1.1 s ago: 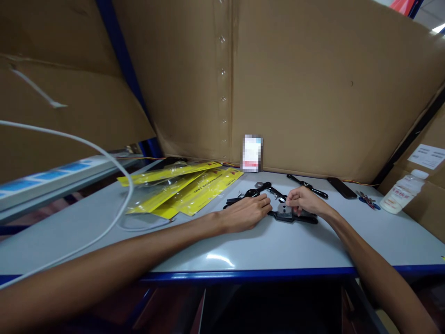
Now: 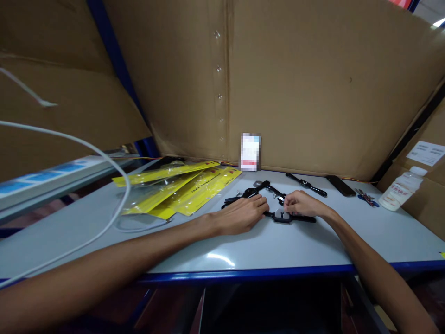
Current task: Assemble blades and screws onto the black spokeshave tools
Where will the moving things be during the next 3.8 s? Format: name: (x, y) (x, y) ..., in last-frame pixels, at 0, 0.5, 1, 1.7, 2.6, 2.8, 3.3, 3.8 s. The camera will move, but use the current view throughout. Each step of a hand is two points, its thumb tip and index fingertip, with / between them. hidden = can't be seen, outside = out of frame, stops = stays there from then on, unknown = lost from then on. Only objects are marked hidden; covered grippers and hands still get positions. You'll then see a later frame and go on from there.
black cap plate: hidden hidden (284, 201) (284, 201) (283, 211) (281, 213) stops
black spokeshave: (281, 199) (281, 199) (281, 199) (290, 193) (282, 189) (282, 189) hidden hidden
right hand: (287, 211)/(286, 213) (287, 210)/(287, 211) (292, 190)/(291, 192) (290, 195)/(290, 194) (286, 208)/(287, 204) (283, 208)/(281, 207) (293, 213)/(287, 212) (282, 201)/(286, 205)

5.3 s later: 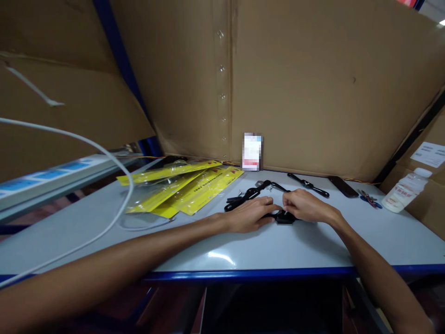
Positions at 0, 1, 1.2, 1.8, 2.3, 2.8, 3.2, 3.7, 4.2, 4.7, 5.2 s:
left hand: (272, 218)/(282, 213) (271, 217)/(277, 213) (271, 218)/(277, 213) (270, 217)/(277, 211) (277, 222)/(272, 210) (276, 221)/(271, 210) (271, 220)/(275, 215) (271, 222)/(274, 219) (271, 221)/(278, 215) stops
right hand: (288, 207)/(286, 211) (281, 209)/(281, 212) (282, 209)/(282, 214) (280, 206)/(279, 210) (278, 206)/(278, 211) (278, 207)/(278, 211) (279, 208)/(279, 213) (280, 213)/(281, 215) (283, 209)/(283, 212) (287, 214)/(283, 219) (283, 212)/(283, 219)

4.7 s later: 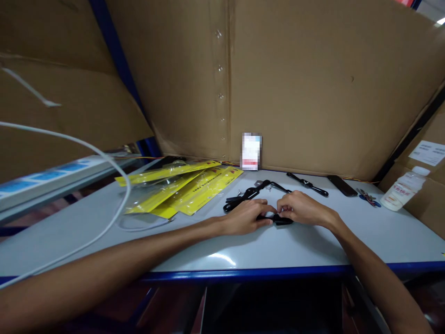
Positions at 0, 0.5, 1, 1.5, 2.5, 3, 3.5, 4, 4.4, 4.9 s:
right hand: (286, 213)/(282, 218) (283, 211)/(283, 218) (282, 212)/(284, 220) (284, 211)/(275, 210) (284, 212)/(281, 218) (285, 212)/(281, 220) (285, 210)/(278, 214) (284, 209)/(279, 214) (283, 217)/(282, 218) (280, 213)/(281, 218)

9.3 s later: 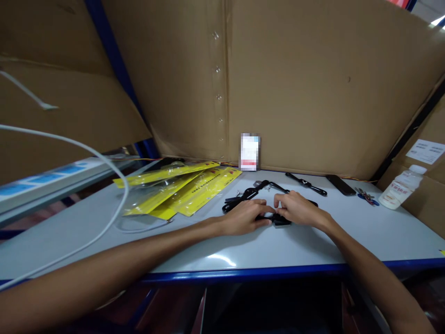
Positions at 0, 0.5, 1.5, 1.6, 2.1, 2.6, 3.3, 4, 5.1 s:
right hand: (280, 209)/(277, 212) (282, 217)/(279, 216) (287, 217)/(278, 218) (287, 217)/(278, 217) (286, 217)/(279, 217) (297, 222)/(294, 217) (295, 223)/(290, 219) (285, 214)/(283, 216) (287, 210)/(281, 215)

